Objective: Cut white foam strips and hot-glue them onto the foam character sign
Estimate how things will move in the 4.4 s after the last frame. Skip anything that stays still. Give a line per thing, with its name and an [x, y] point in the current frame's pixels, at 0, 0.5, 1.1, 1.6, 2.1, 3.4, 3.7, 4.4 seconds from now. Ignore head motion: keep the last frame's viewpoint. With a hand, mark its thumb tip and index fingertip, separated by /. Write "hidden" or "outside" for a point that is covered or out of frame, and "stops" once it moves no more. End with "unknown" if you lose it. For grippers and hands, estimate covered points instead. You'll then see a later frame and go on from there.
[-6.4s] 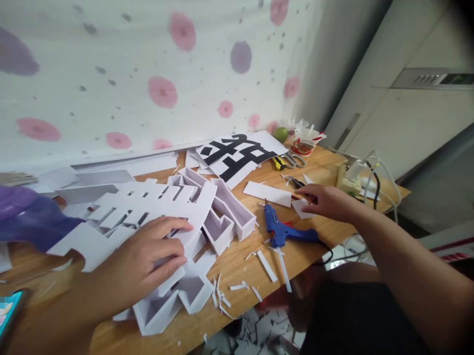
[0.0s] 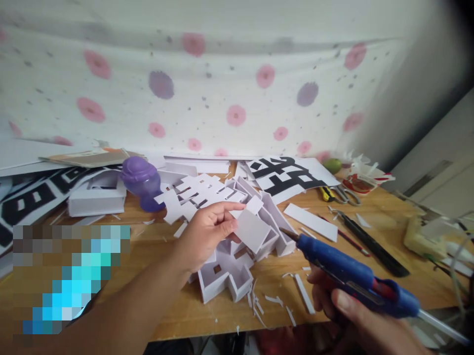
blue hot glue gun: [355, 278] [348, 276] [344, 296] [332, 293] [325, 290] hidden [352, 293] hidden
small white foam piece: [252, 230] [253, 231] [255, 231] [256, 234] [256, 235] [257, 240] [257, 239] [254, 235]
left hand: [241, 221]/[244, 207] [243, 222]/[246, 214] [243, 224]/[247, 212] [244, 225]/[249, 215] [246, 231]/[245, 220] [248, 235]/[243, 223] [247, 233]/[242, 221] [243, 229]/[239, 217]
right hand: [333, 293]/[315, 276] [318, 285]/[311, 282] [309, 285]/[314, 285] [308, 281]/[309, 278] [302, 283]/[304, 276] unknown

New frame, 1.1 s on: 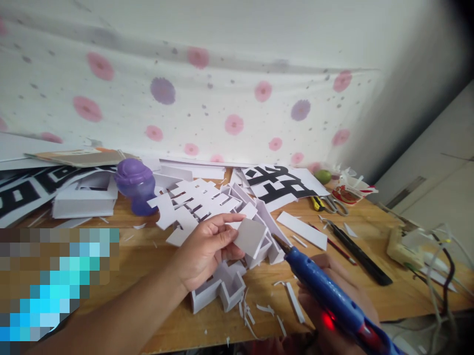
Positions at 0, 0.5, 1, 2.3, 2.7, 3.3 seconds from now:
blue hot glue gun: [333, 302] [322, 299] [316, 297] hidden [340, 298] hidden
left hand: [238, 230]/[243, 219] [240, 231]/[244, 221] [241, 237]/[241, 226] [243, 241]/[239, 229] [242, 239]/[238, 227] [239, 235]/[235, 223]
right hand: [301, 291]/[305, 292] [300, 288]/[301, 284] [294, 290]/[296, 283] unknown

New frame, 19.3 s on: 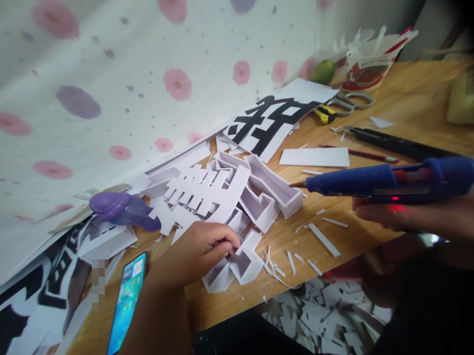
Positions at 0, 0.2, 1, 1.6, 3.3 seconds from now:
blue hot glue gun: hidden hidden [425, 159] outside outside
thin white foam scraps: [279, 265] [279, 265] [279, 265] [279, 265] [264, 270]
left hand: [227, 244]/[239, 251] [227, 245]/[239, 253] [174, 221]/[181, 216] [163, 301]/[158, 283] [336, 294]/[338, 274]

